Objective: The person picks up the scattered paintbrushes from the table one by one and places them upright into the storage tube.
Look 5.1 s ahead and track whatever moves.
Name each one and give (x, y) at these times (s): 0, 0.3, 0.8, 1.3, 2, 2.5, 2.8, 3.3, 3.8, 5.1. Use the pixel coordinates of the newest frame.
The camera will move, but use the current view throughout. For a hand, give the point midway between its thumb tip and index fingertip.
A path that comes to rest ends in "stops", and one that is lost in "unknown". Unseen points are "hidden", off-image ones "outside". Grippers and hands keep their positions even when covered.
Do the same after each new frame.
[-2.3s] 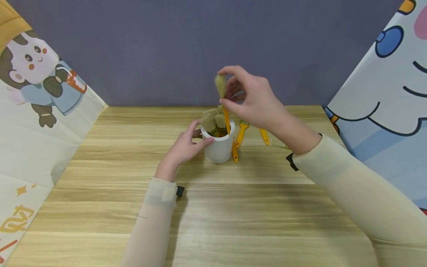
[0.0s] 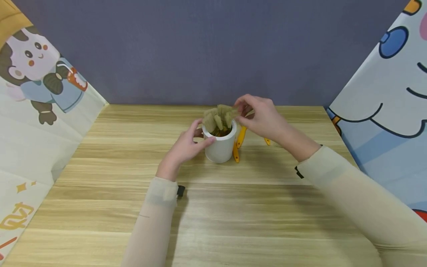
yellow-handled paintbrush: hidden (299, 148) (299, 148) (291, 147) (282, 145) (296, 145) (282, 116) (246, 86) (225, 110) (222, 120)
right hand: (238, 113) (248, 110) (275, 119) (282, 143) (285, 144) (283, 126) (278, 94) (240, 59) (218, 89) (220, 120)

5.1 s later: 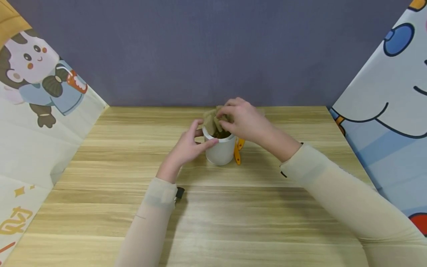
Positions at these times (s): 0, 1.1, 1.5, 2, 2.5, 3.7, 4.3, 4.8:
yellow-handled paintbrush: (268, 132) (268, 132) (268, 132) (264, 129) (271, 135) (268, 138) (270, 130) (270, 111)
right hand: (221, 121) (239, 98) (259, 106) (263, 118) (267, 123) (274, 140) (271, 134) (266, 96)

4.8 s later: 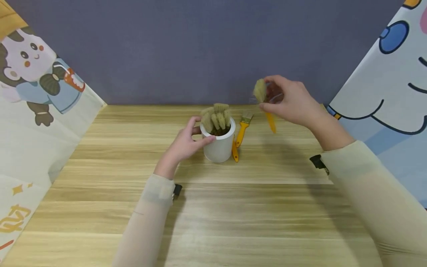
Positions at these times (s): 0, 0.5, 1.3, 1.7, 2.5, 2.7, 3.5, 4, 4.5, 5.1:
yellow-handled paintbrush: (266, 108) (235, 101) (213, 112) (213, 116) (212, 121) (214, 123) hidden hidden hidden hidden
yellow-handled paintbrush: (244, 128) (244, 128) (244, 128) (244, 128) (244, 128) (244, 128) (242, 128) (242, 130) (252, 147) (256, 150)
right hand: (263, 94) (235, 87) (208, 97) (209, 109) (220, 121) (224, 113) (242, 123) (242, 131) (253, 147) (255, 131)

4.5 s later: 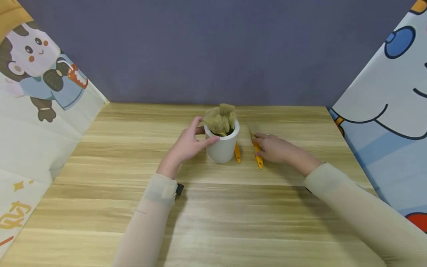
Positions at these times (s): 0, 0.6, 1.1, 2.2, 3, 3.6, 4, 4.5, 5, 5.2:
yellow-handled paintbrush: (257, 148) (261, 151) (262, 152) (259, 113) (246, 96) (238, 104) (234, 112) stops
right hand: (256, 147) (259, 132) (257, 136) (251, 88) (242, 78) (234, 91) (231, 106) (236, 118) (232, 111) (231, 112)

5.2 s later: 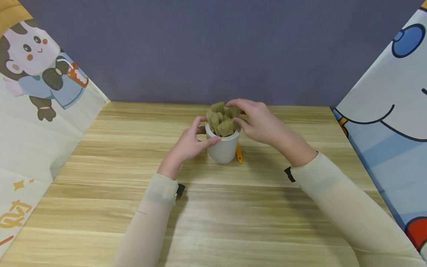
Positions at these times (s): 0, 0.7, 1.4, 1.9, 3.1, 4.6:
yellow-handled paintbrush: (240, 152) (240, 152) (240, 152) (240, 152) (251, 147) (245, 109)
right hand: (232, 112) (232, 114) (225, 118) (232, 108) (240, 127) (251, 91)

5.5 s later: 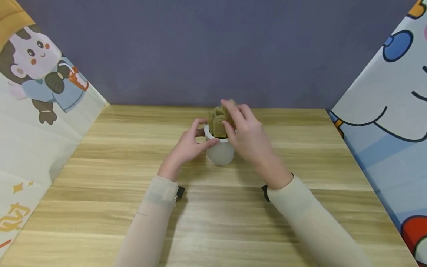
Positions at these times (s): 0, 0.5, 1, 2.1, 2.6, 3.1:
white storage tube: (220, 149) (221, 148) (221, 148) (221, 149) (228, 148) (243, 149)
yellow-handled paintbrush: (230, 113) (232, 121) (232, 124) (231, 125) hidden hidden
left hand: (216, 129) (215, 130) (215, 130) (216, 130) (224, 129) (241, 129)
right hand: (226, 109) (229, 111) (230, 118) (227, 125) (240, 120) (260, 117)

